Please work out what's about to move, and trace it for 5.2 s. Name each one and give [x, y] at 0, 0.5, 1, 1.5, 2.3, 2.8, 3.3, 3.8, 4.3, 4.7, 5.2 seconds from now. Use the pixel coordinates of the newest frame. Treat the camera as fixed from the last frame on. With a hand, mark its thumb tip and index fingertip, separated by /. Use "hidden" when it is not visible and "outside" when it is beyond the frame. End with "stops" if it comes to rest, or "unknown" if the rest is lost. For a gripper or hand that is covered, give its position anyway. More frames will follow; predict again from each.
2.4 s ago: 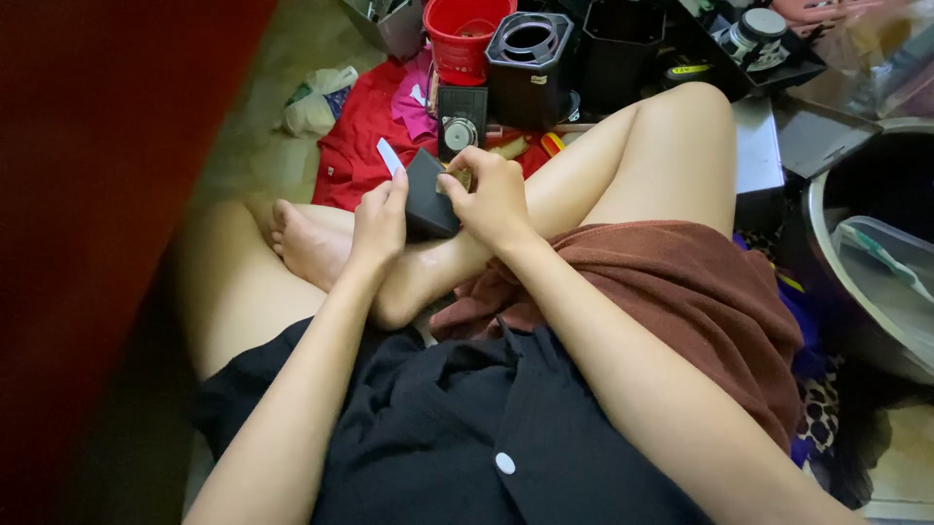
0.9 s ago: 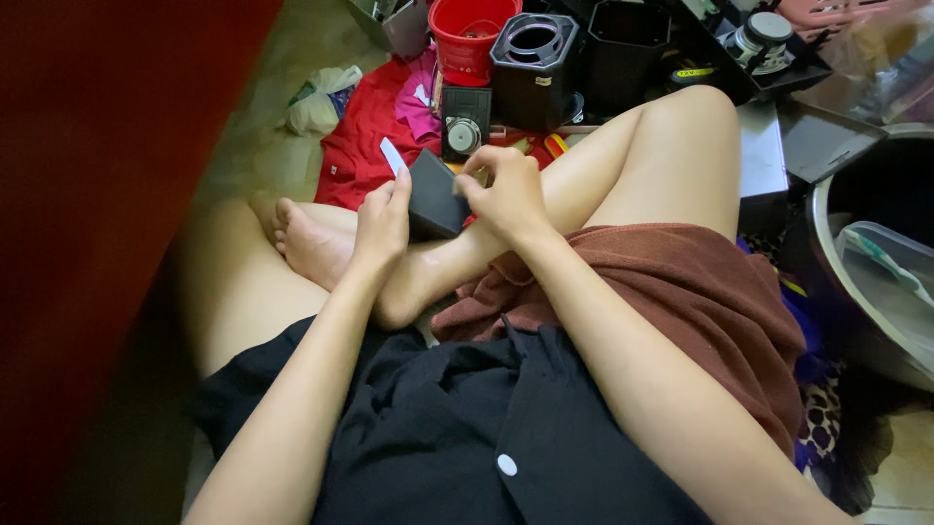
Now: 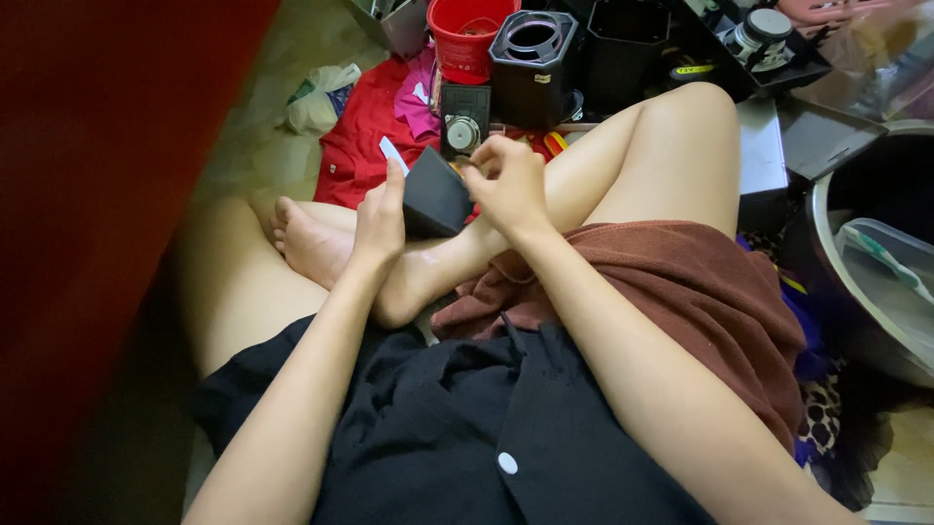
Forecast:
black plastic speaker housing: [435, 195] [430, 196] [431, 197] [432, 196] [434, 196] [439, 193] [425, 234] [435, 270] [450, 297] stops
small yellowish sandpaper piece: [461, 169] [455, 176] [448, 183] [457, 178] [461, 181] [470, 164] [452, 140] [418, 208] [428, 231] [448, 259] [461, 263]
left hand: [393, 159]/[420, 185] [397, 161]/[422, 184] [396, 164]/[422, 188] [397, 163]/[422, 187] [399, 163]/[424, 187] [440, 206]/[427, 200] [460, 257]/[424, 249] [385, 200]/[428, 225] [383, 187]/[436, 237] [429, 259]/[410, 220] [432, 254]/[423, 258]
right hand: [468, 173]/[471, 166] [455, 185]/[452, 180] [453, 193]/[450, 186] [463, 190]/[458, 181] [466, 193]/[461, 186] [476, 179]/[474, 168] [450, 143]/[461, 144] [412, 208]/[419, 187] [423, 225]/[428, 212] [445, 254]/[447, 240] [452, 260]/[454, 244]

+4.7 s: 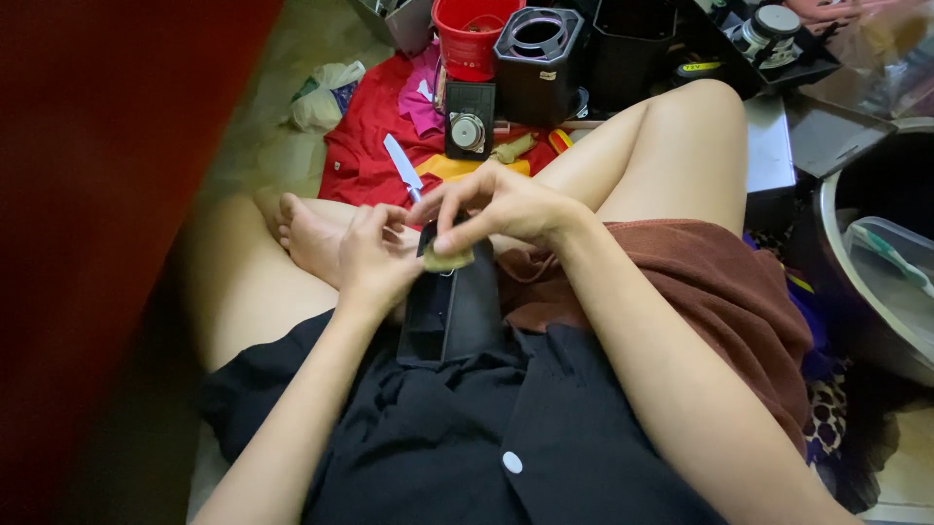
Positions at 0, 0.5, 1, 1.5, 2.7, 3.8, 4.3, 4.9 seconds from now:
black plastic speaker housing: [451, 299] [448, 297] [449, 297] [449, 298] [445, 274] [467, 294] stops
small yellowish sandpaper piece: [447, 260] [459, 264] [460, 256] [461, 264] [456, 236] [463, 250] [469, 287] [467, 270]
left hand: [429, 260]/[410, 221] [432, 255]/[423, 259] [433, 255]/[427, 247] [434, 252]/[428, 241] [427, 247]/[419, 217] [437, 258]/[460, 230] [461, 251]/[479, 235] [436, 255]/[466, 241]
right hand: [444, 255]/[446, 241] [451, 261]/[452, 245] [453, 251]/[452, 236] [453, 259]/[452, 244] [447, 235]/[452, 220] [452, 247]/[454, 233] [456, 290]/[453, 269] [460, 271]/[455, 255]

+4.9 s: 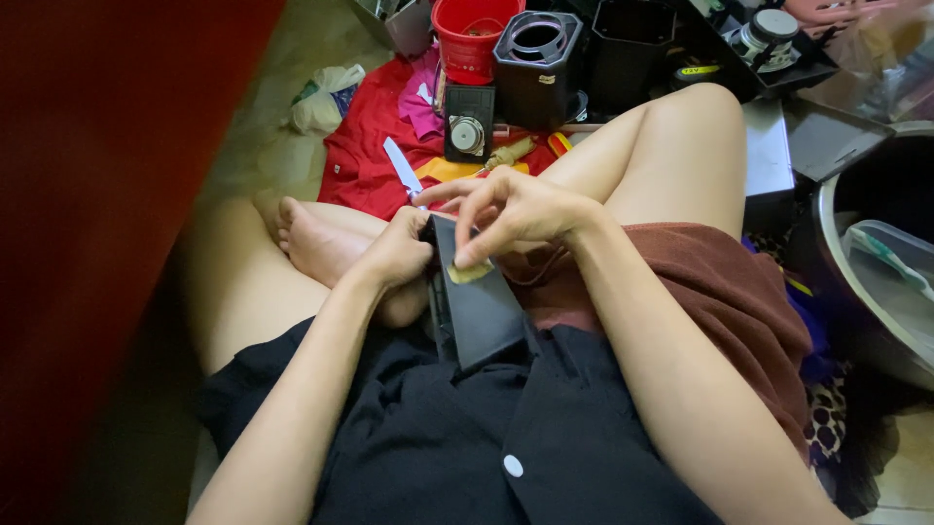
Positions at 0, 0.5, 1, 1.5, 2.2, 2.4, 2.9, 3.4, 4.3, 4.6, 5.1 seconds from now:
small yellowish sandpaper piece: [468, 270] [474, 262] [462, 235] [471, 277] [475, 287] [463, 274] [469, 293] [495, 309] [489, 297] [486, 295] [456, 280]
right hand: [461, 270]/[457, 254] [466, 263]/[464, 246] [451, 236]/[451, 214] [461, 278]/[432, 217] [466, 284]/[421, 215] [457, 271]/[423, 215] [460, 287]/[421, 213] [485, 314]/[419, 208] [477, 306]/[417, 211] [480, 290]/[420, 205] [452, 268]/[418, 211]

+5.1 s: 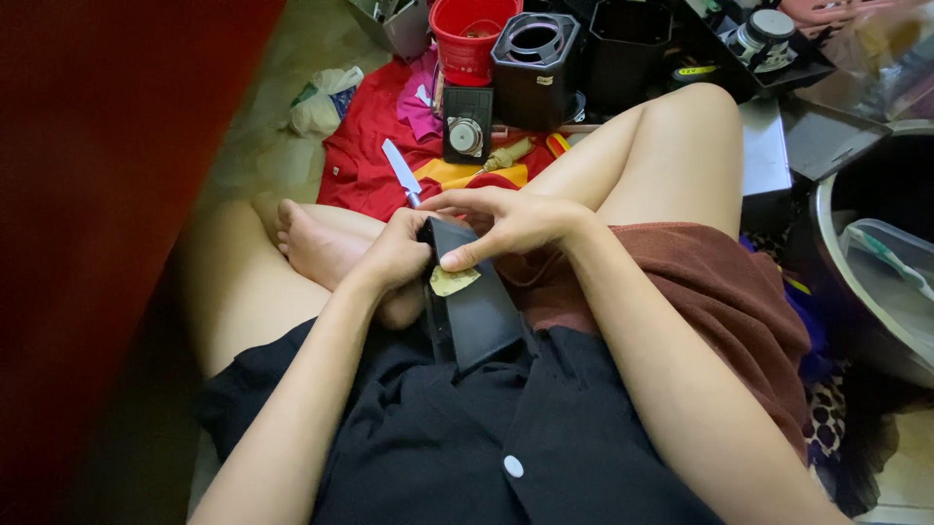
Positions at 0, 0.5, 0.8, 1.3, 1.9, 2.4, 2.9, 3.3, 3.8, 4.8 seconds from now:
black plastic speaker housing: [471, 298] [472, 297] [471, 295] [467, 298] [465, 298] [465, 301] [466, 298] [465, 297] [464, 297] [452, 292]
small yellowish sandpaper piece: [454, 279] [470, 296] [447, 253] [440, 223] [437, 237] [449, 236] [458, 250] [457, 248] [461, 268] [455, 283]
left hand: [432, 255]/[465, 240] [431, 253]/[463, 239] [454, 256]/[466, 237] [384, 195]/[449, 201] [437, 223]/[463, 215] [441, 219]/[456, 206] [452, 252]/[464, 216] [451, 249]/[462, 213] [452, 284]/[463, 228] [459, 217]/[454, 243]
right hand: [450, 267]/[416, 210] [465, 283]/[419, 214] [447, 241]/[424, 207] [442, 215]/[427, 201] [443, 250]/[422, 202] [446, 244]/[420, 202] [459, 258]/[421, 196] [453, 263]/[419, 202] [459, 286]/[413, 213] [430, 312]/[402, 214]

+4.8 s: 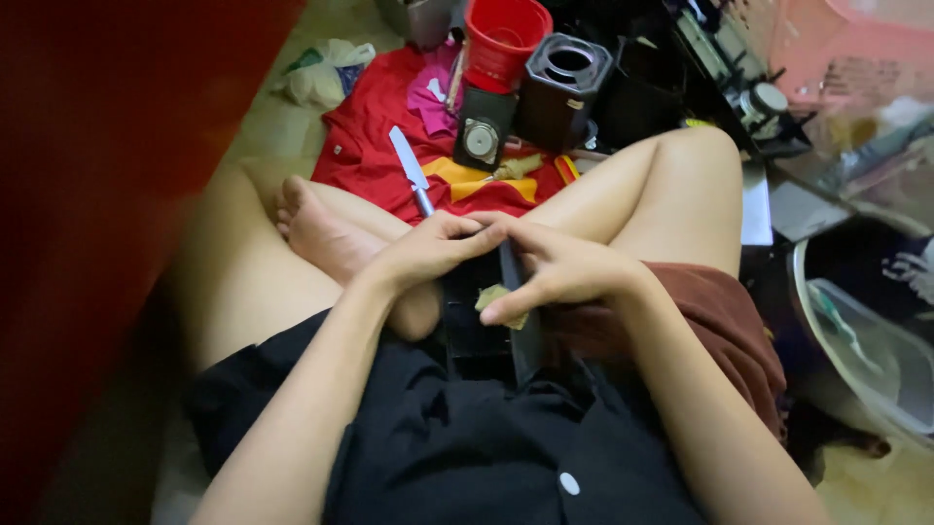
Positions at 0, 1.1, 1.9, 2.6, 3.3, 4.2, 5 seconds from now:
black plastic speaker housing: [489, 311] [492, 281] [475, 250] [465, 238] [468, 240] [469, 238] [459, 230]
small yellowish sandpaper piece: [499, 303] [527, 254] [573, 208] [537, 233] [561, 217] [526, 253] [550, 211]
left hand: [502, 240]/[489, 264] [458, 213]/[465, 210] [423, 200]/[428, 198] [402, 193]/[407, 189] [405, 194]/[408, 190] [407, 194]/[410, 190] [391, 186]/[395, 182]
right hand: [478, 329]/[449, 230] [530, 245]/[552, 279] [573, 207]/[584, 252] [535, 240]/[548, 276] [556, 217]/[569, 260] [522, 257]/[539, 287] [555, 216]/[549, 251]

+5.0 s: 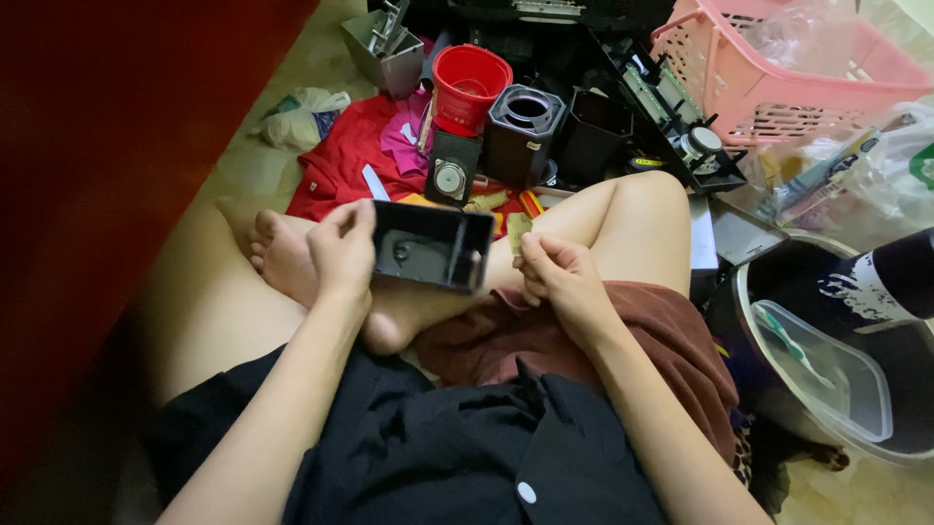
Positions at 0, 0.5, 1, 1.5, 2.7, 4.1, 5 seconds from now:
black plastic speaker housing: [429, 246] [419, 235] [439, 231] stops
small yellowish sandpaper piece: [518, 229] [502, 236] [489, 266] [516, 232] [515, 225] [420, 244] [433, 268]
left hand: [366, 200]/[369, 197] [355, 185]/[363, 204] [382, 201]/[387, 233] [376, 202]/[389, 226] [387, 201]/[394, 223] [395, 210]/[398, 211] [397, 213]/[399, 210]
right hand: [522, 234]/[516, 265] [510, 243]/[510, 275] [497, 263]/[501, 286] [525, 239]/[521, 267] [527, 229]/[519, 252] [430, 249]/[444, 274] [446, 268]/[462, 292]

